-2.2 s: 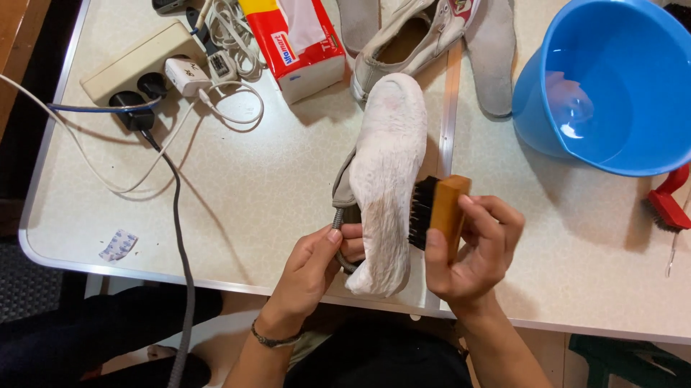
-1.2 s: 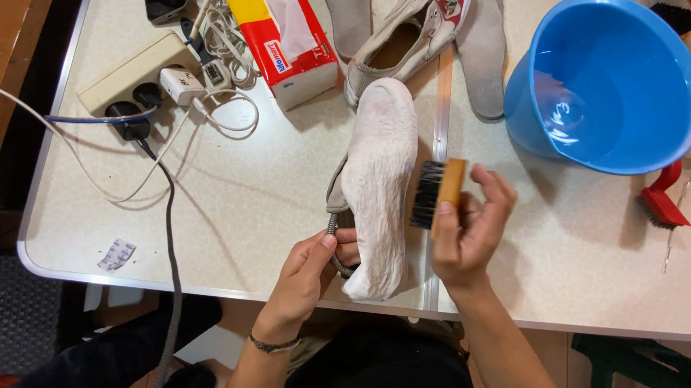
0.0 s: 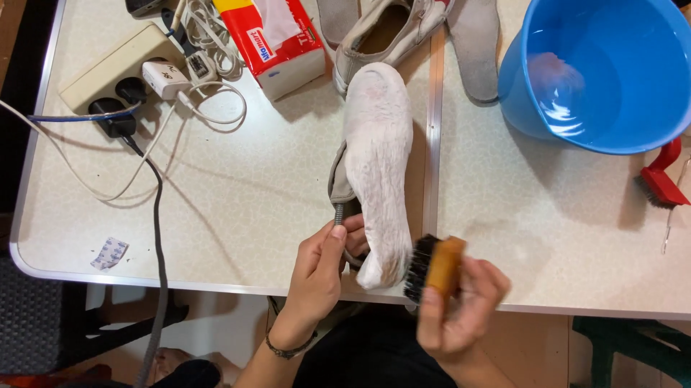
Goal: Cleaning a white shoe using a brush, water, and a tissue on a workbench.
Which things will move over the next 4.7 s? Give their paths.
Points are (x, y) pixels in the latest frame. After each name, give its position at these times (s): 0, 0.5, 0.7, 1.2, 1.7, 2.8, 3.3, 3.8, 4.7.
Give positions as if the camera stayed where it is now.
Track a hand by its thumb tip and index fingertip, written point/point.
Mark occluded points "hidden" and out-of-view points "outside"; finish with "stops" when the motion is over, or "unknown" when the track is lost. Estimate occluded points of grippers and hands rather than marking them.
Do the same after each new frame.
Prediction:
wooden brush with black bristles: (435, 272) (423, 284) (407, 306) (384, 304) (372, 310) (445, 311) (396, 290) (405, 287) (413, 293)
left hand: (341, 225)/(372, 227) (341, 227)/(368, 225) (335, 229)/(352, 230) (339, 238)/(362, 223) (345, 265)/(371, 270) (355, 266)/(367, 270) (360, 258)/(367, 266) (353, 265)/(357, 269) (354, 261)/(354, 260)
right hand: (431, 291)/(460, 262) (418, 307)/(454, 278) (418, 323)/(417, 324) (386, 320)/(366, 325) (370, 333)/(353, 348) (413, 352)/(475, 318) (381, 350)/(410, 297) (408, 344)/(437, 256) (398, 355)/(445, 280)

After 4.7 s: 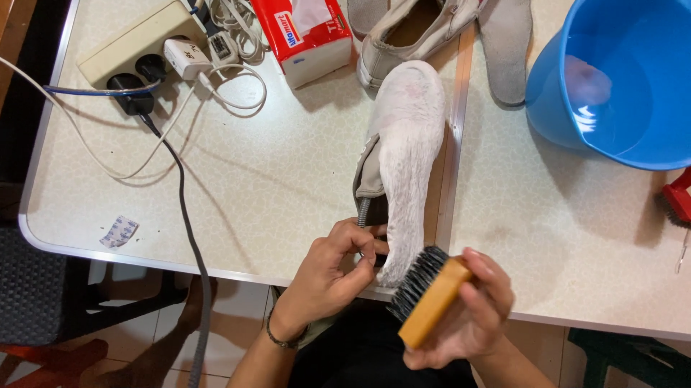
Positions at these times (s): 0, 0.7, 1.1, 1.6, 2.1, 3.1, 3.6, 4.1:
tissue-covered white shoe: (402, 174) (395, 175) (393, 173) (387, 170) (384, 173) stops
wooden brush with black bristles: (430, 296) (416, 323) (396, 317) (479, 310) (448, 280) (414, 314) (434, 273) (528, 251)
left hand: (370, 259)/(370, 258) (361, 265)/(365, 267) (360, 262)/(362, 269) (347, 260)/(352, 261) (342, 256)/(349, 260) (335, 251)/(316, 212) (320, 225)/(321, 200) (322, 226)/(314, 195)
right hand: (410, 358)/(465, 286) (383, 369)/(456, 352) (367, 359)/(451, 347) (468, 377)/(533, 309) (443, 328)/(501, 281) (396, 363)/(453, 333) (433, 342)/(468, 263) (550, 306)/(570, 233)

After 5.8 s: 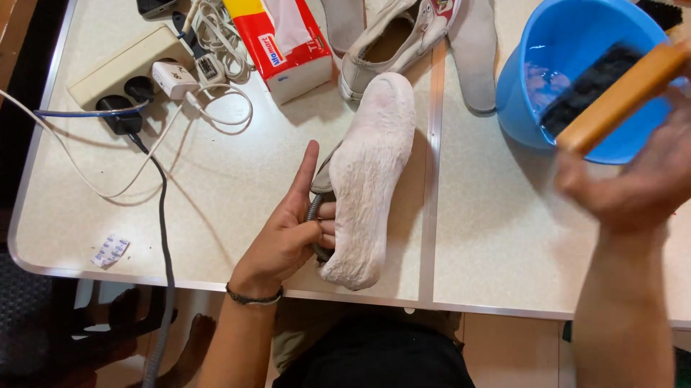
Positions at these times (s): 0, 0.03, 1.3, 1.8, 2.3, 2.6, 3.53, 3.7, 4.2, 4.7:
tissue-covered white shoe: (368, 180) (367, 180) (356, 178) (354, 177) (359, 176) (371, 178) (374, 182) stops
wooden brush with black bristles: (568, 130) (570, 127) (411, 209) (406, 241) (395, 239) (398, 227) (393, 222) (395, 215) (395, 217) (386, 211)
left hand: (329, 233)/(318, 144) (329, 233)/(318, 144) (316, 231)/(310, 146) (311, 232)/(305, 149) (318, 232)/(314, 148) (340, 232)/(338, 148) (345, 234)/(349, 151) (346, 233)/(350, 150) (348, 235)/(354, 152) (356, 237)/(359, 153)

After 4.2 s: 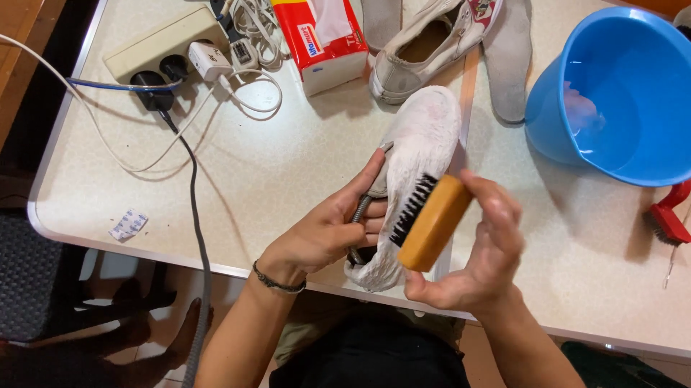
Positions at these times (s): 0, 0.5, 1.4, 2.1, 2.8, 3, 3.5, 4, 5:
tissue-covered white shoe: (404, 185) (403, 184) (428, 189) (424, 189) (426, 188) (426, 189) (424, 192) stops
wooden brush with black bristles: (430, 220) (422, 213) (500, 199) (529, 173) (472, 216) (471, 216) (491, 156) (503, 143) (455, 140)
left hand: (373, 234)/(386, 152) (381, 236)/(391, 153) (421, 251)/(416, 156) (427, 249)/(445, 207) (434, 247)/(445, 196) (433, 248)/(444, 196) (451, 253)/(439, 203) (430, 243)/(424, 217) (421, 243)/(419, 220)
right hand: (407, 275)/(491, 199) (414, 269)/(481, 197) (489, 248)/(570, 168) (515, 229)/(605, 141) (464, 263)/(525, 199) (465, 260)/(525, 199) (493, 175)/(520, 109) (493, 148)/(507, 108) (432, 129)/(456, 136)

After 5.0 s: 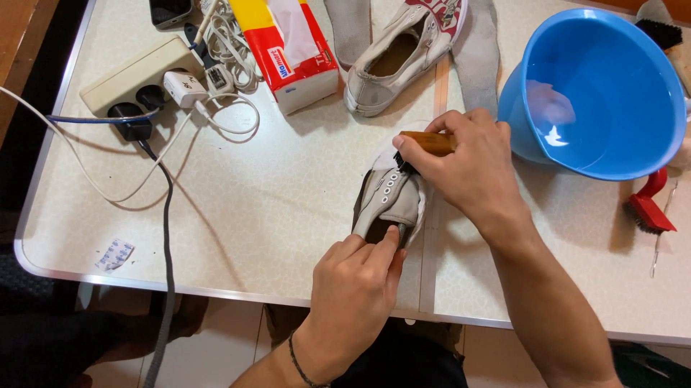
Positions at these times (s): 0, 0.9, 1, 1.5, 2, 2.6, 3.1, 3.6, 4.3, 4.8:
tissue-covered white shoe: (394, 202) (394, 202) (395, 201) (389, 191) (363, 197) stops
wooden brush with black bristles: (423, 148) (441, 155) (440, 158) (635, 175) (637, 102) (572, 121) (607, 87) (639, 70) (610, 101) (663, 81)
left hand: (399, 252)/(395, 229) (400, 251)/(395, 231) (401, 251)/(392, 233) (365, 229)/(355, 230) (311, 199)/(311, 213) (294, 192)/(297, 208) (293, 193)/(296, 205) (304, 201)/(305, 212) stops
right hand: (400, 139)/(425, 144) (449, 140)/(455, 142) (451, 144)/(456, 145) outside/(665, 143) (635, 85)/(667, 56) (542, 126)/(573, 106) (601, 85)/(628, 68) (601, 97)/(620, 56) (598, 108)/(649, 52) (655, 95)/(652, 78)

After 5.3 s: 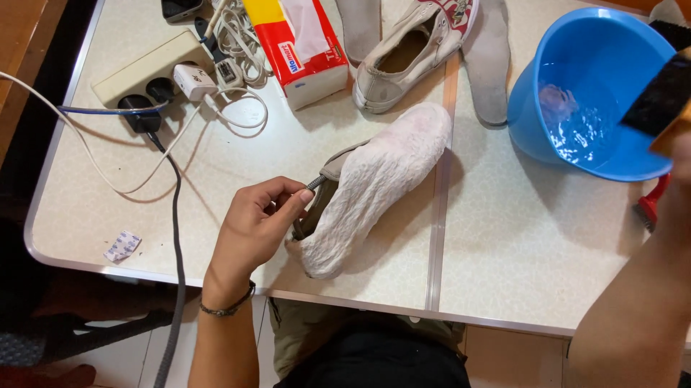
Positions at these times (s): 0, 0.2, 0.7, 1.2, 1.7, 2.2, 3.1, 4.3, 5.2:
tissue-covered white shoe: (367, 188) (372, 190) (368, 193) (368, 193) (366, 188) (362, 186) (374, 190) (385, 192) (408, 191)
wooden brush with black bristles: (579, 119) (524, 139) (447, 129) (448, 135) (387, 230) (362, 280) (373, 308) (397, 278) (511, 273)
left hand: (309, 193)/(314, 207) (313, 196)/(315, 212) (313, 197)/(313, 215) (313, 198)/(315, 215) (306, 194)/(309, 208) (300, 193)/(304, 206) (323, 209)/(325, 225) (344, 216)/(342, 231) (397, 219)/(402, 218)

